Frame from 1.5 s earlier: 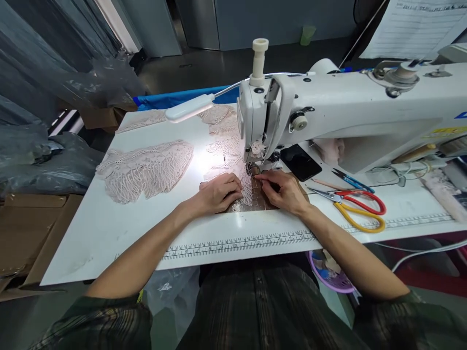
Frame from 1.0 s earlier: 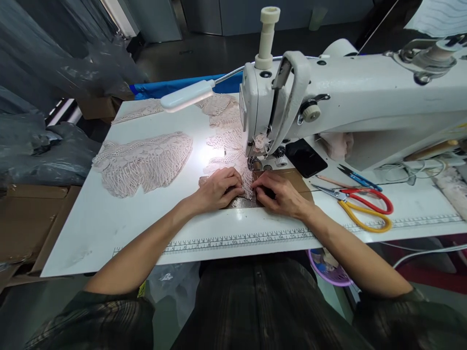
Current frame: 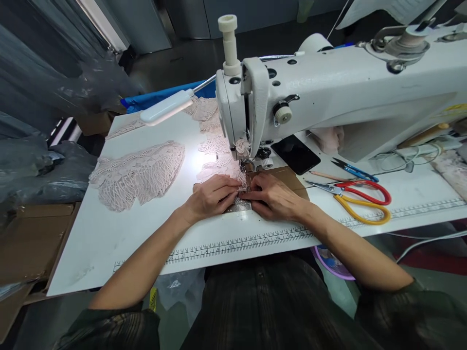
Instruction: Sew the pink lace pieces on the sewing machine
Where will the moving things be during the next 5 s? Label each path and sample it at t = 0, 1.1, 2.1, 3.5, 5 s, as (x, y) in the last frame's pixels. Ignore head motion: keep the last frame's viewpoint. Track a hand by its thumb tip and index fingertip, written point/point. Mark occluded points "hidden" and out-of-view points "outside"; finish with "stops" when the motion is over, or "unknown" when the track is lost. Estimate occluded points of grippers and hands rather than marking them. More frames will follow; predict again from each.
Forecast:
pink lace piece: (233, 187) (237, 187) (231, 180) (228, 176) (223, 166)
left hand: (237, 194)/(240, 194) (240, 201)/(240, 203) (236, 209)/(243, 198) (242, 197)/(243, 179) (242, 192)/(239, 169)
right hand: (252, 202)/(239, 200) (256, 191)/(242, 190) (253, 188)/(242, 183) (253, 186)/(242, 181) (257, 172)/(255, 172)

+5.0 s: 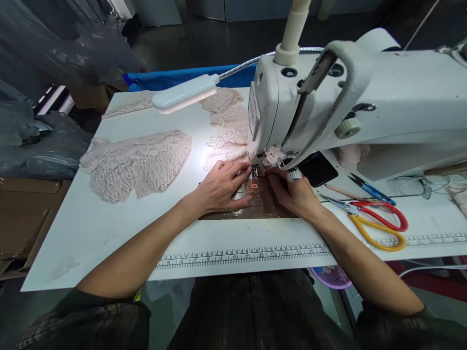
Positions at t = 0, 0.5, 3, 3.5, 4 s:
pink lace piece: (233, 167) (229, 159) (214, 169) (219, 169) (222, 175)
left hand: (252, 198)/(251, 173) (252, 194)/(246, 173) (207, 167)/(201, 161) (244, 168)/(244, 166) (247, 178)/(241, 180)

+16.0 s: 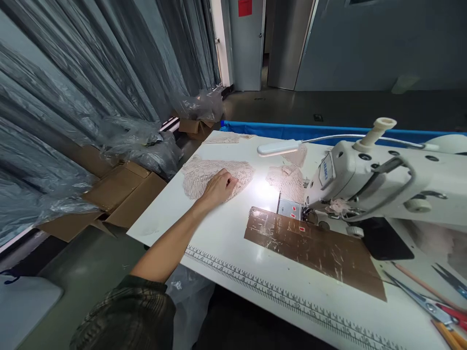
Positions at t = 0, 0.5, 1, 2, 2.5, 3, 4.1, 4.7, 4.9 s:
pink lace piece: (217, 178) (220, 179) (297, 260) (293, 251) (313, 317) (303, 244) (277, 239) stops
left hand: (236, 181)/(232, 188) (225, 166)/(224, 178) (293, 245)/(300, 241) (280, 231)/(270, 233) (284, 283)/(283, 285) (284, 221)/(283, 213) (282, 233)/(276, 208) (283, 228)/(274, 205) (282, 227)/(274, 203)

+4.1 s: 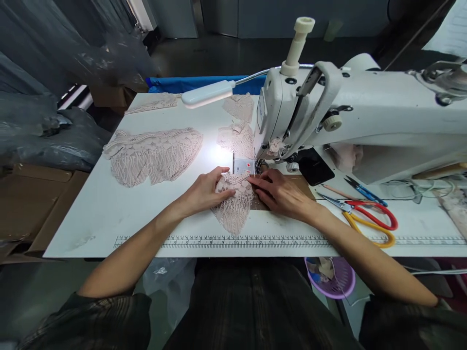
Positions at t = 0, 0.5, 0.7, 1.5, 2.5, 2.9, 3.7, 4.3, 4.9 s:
pink lace piece: (235, 199) (235, 197) (234, 196) (235, 197) (238, 202) (238, 203) (243, 195) stops
left hand: (237, 192)/(229, 170) (237, 188)/(227, 168) (236, 186)/(226, 167) (238, 191)/(229, 171) (246, 188)/(248, 184) (246, 193)/(250, 186) (251, 186)/(255, 172) (255, 187)/(255, 172) (253, 188)/(255, 183)
right hand: (259, 190)/(248, 181) (261, 189)/(249, 180) (259, 191)/(248, 186) (265, 200)/(249, 197) (264, 202)/(249, 199) (263, 201)/(249, 197) (264, 193)/(254, 187) stops

